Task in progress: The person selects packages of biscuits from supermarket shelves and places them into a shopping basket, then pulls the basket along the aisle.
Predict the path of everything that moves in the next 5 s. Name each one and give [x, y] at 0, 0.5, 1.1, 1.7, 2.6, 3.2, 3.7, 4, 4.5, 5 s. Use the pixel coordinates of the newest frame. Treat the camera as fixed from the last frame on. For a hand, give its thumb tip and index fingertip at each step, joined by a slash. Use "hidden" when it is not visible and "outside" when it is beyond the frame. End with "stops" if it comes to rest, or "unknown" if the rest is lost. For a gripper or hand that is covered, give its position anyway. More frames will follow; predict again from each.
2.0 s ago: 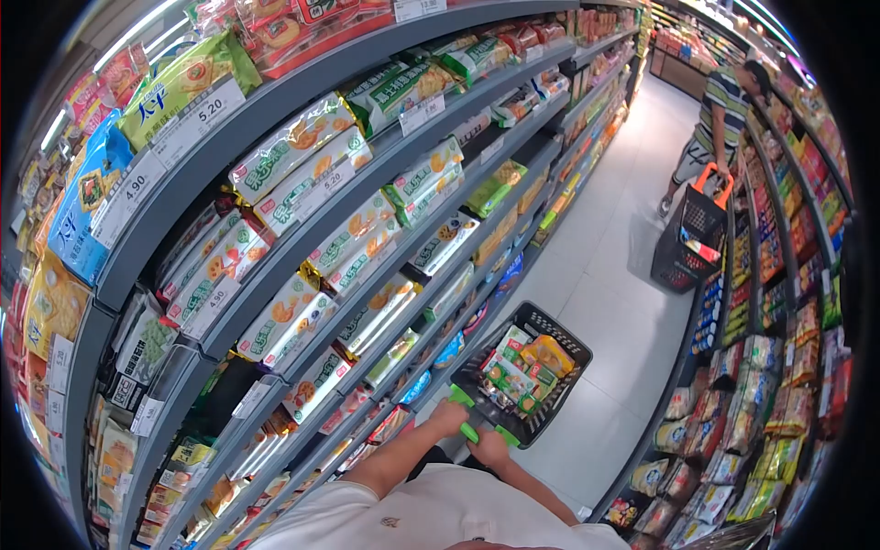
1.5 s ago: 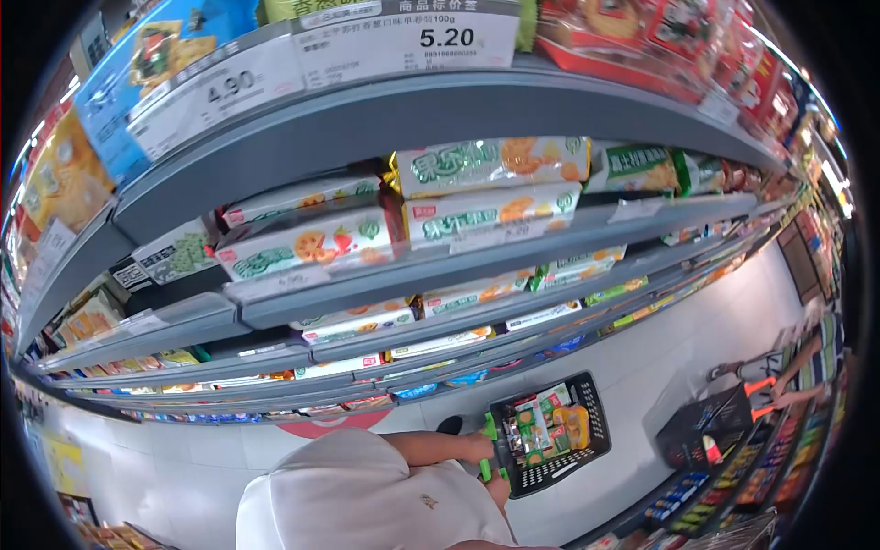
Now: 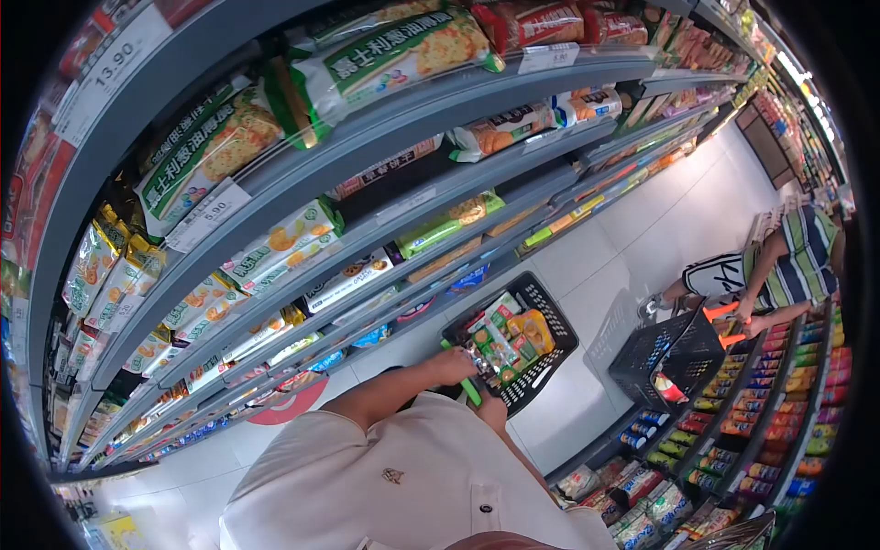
black shopping basket with green handle: [510, 344] [546, 313] [587, 280] [620, 252] [681, 222] [696, 203] [707, 196] [715, 196] [725, 195] [728, 183]
left hand: [468, 376]/[468, 374] [510, 343]/[508, 342] [530, 314]/[529, 313] [561, 272]/[574, 260] [587, 248]/[577, 248] [607, 207]/[600, 210] [621, 205]/[616, 209] [649, 201]/[642, 204] [672, 186]/[664, 187] [680, 164]/[673, 167]
right hand: [471, 400]/[480, 399] [516, 367]/[525, 367] [535, 339]/[542, 339] [580, 301]/[586, 303] [654, 253]/[656, 256] [679, 232]/[680, 234] [692, 222]/[693, 224] [701, 219]/[702, 223] [713, 218]/[713, 221] [723, 211]/[725, 213]

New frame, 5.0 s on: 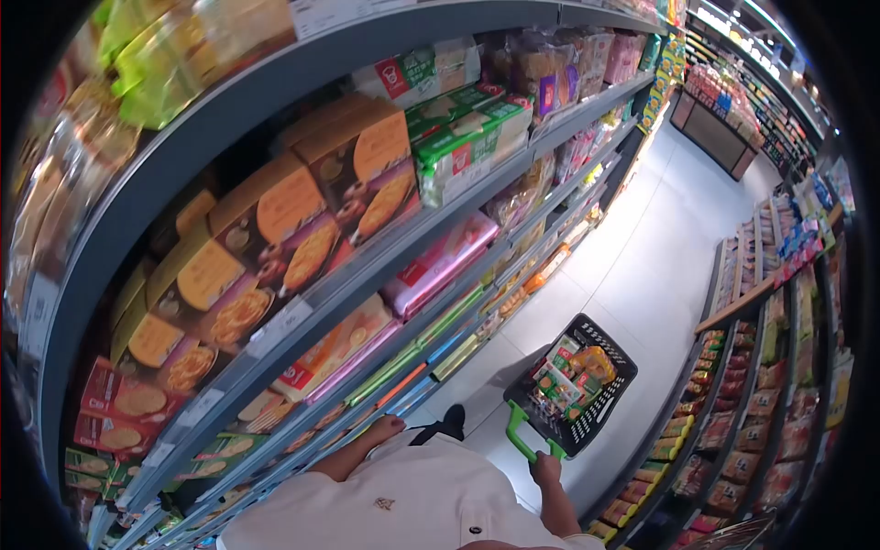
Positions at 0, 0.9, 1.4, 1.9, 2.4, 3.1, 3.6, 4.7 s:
black shopping basket with green handle: [571, 384] [629, 316] [646, 302] [645, 299] [645, 298] [645, 296] stops
left hand: [410, 424]/[407, 422] [480, 371]/[472, 371] [516, 357]/[505, 358] [605, 231]/[605, 231] [734, 216]/[752, 214] [739, 199]/[759, 179] [742, 168]/[750, 171] [738, 201]/[736, 202]
right hand: [533, 459]/[539, 460] [595, 382]/[600, 380] [615, 355]/[620, 355] [622, 343]/[627, 342] [619, 343]/[624, 344] [620, 343]/[623, 343] [627, 336]/[631, 338] [628, 331]/[632, 333]

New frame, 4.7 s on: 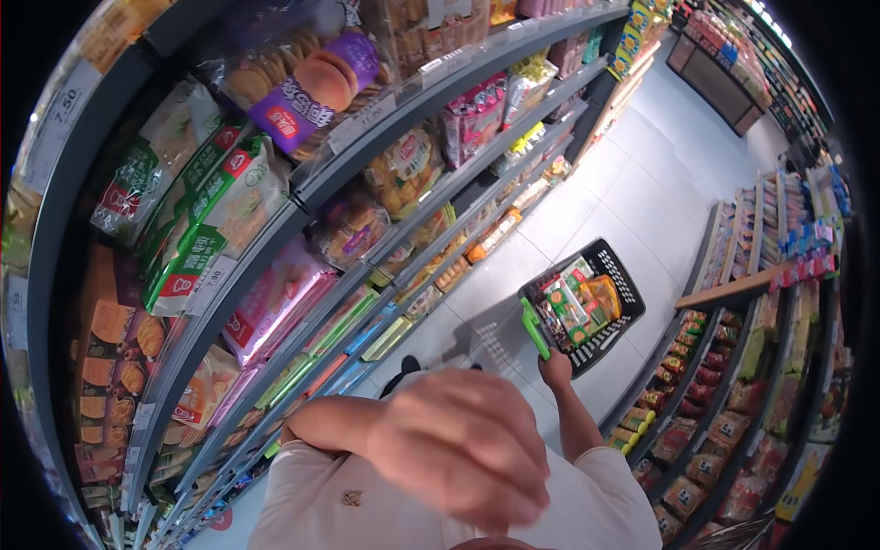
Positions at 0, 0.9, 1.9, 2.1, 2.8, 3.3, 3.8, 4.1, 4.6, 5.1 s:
black shopping basket with green handle: [582, 307] [585, 309] [607, 267] [614, 252] [629, 225] [646, 206] [650, 190] [650, 178] [643, 153] [645, 141]
left hand: [513, 512]/[521, 495] [559, 308]/[563, 294] [557, 334]/[563, 327] [573, 325]/[579, 317] [605, 299]/[608, 293] [609, 256]/[601, 242] [569, 265]/[556, 265] [578, 234]/[568, 235] [565, 190]/[558, 194] [562, 191]/[555, 197]
right hand: [542, 355]/[549, 356] [535, 360]/[542, 361] [583, 354]/[588, 352] [605, 342]/[606, 340] [629, 313]/[631, 311] [639, 274]/[639, 272] [644, 245]/[646, 247] [644, 231]/[646, 231] [645, 199]/[648, 201] [645, 183]/[648, 186]

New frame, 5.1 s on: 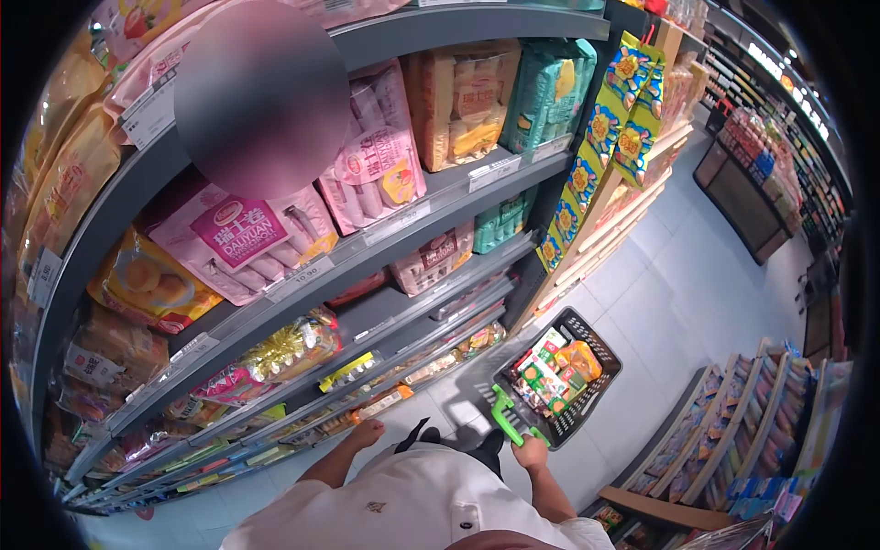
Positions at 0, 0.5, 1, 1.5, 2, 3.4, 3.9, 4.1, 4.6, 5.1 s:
black shopping basket with green handle: [557, 375] [580, 365] [578, 365] [579, 361] [585, 355] [587, 350] [601, 345] [606, 346] [613, 349] [621, 348]
left hand: [390, 429]/[387, 428] [429, 424]/[424, 421] [417, 433]/[414, 433] [414, 431]/[413, 431] [416, 430]/[414, 430] [428, 379]/[436, 389] [620, 451]/[634, 363] [697, 455]/[763, 393] [721, 456]/[762, 396] [618, 363]/[620, 348]
right hand: [515, 442]/[523, 443] [537, 428]/[543, 427] [541, 422]/[547, 420] [548, 406]/[555, 403] [563, 389]/[569, 388] [573, 376]/[578, 375] [576, 376]/[582, 374] [577, 378]/[581, 378] [579, 379]/[581, 379] [584, 376]/[584, 379]

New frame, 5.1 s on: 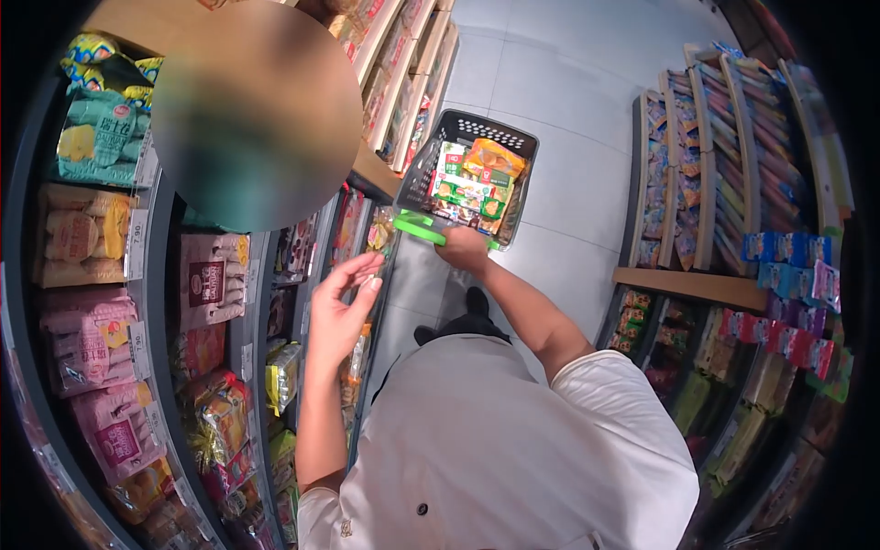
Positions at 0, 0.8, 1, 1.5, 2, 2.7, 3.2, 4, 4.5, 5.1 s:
black shopping basket with green handle: [467, 179] [481, 175] [480, 177] [480, 176] [480, 178] [479, 181] [471, 180] [447, 223] [412, 277] [387, 317]
left hand: [379, 281]/[374, 255] [376, 358]/[373, 356] [392, 340]/[387, 335] [380, 354]/[376, 350] [387, 343]/[382, 338] [391, 356]/[387, 352] [396, 373]/[390, 369] [383, 389]/[379, 383] [382, 443]/[380, 438] [383, 456]/[387, 453]
right hand: [442, 242]/[448, 242] [431, 243]/[439, 242] [426, 243]/[433, 241] [422, 244]/[430, 240] [421, 243]/[429, 241] [418, 244]/[427, 241] [415, 246]/[428, 243] [417, 286]/[431, 279] [401, 328]/[416, 314] [388, 340]/[392, 338]

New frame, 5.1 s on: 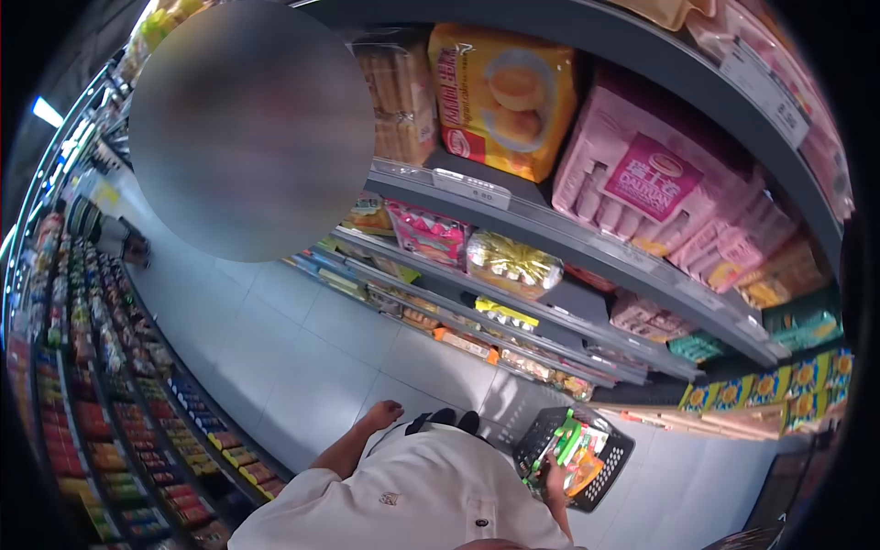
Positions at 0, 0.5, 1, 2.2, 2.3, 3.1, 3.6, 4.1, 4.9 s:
black shopping basket with green handle: [576, 456] [572, 453] [548, 455] [422, 412] [419, 405] [372, 363] [332, 344] [297, 335] [259, 315]
left hand: [407, 410]/[404, 408] [390, 420]/[386, 416] [357, 423]/[357, 418] [273, 442]/[277, 442] [269, 440]/[273, 441] [222, 353]/[225, 354] [210, 343]/[214, 344] [192, 340]/[196, 341] [173, 342]/[176, 342]
right hand: [553, 452]/[552, 454] [555, 431]/[550, 437] [548, 426]/[544, 432] [404, 401]/[409, 409] [406, 393]/[412, 403] [374, 349]/[376, 355] [318, 348]/[329, 351] [295, 320]/[300, 327] [260, 291]/[259, 299]

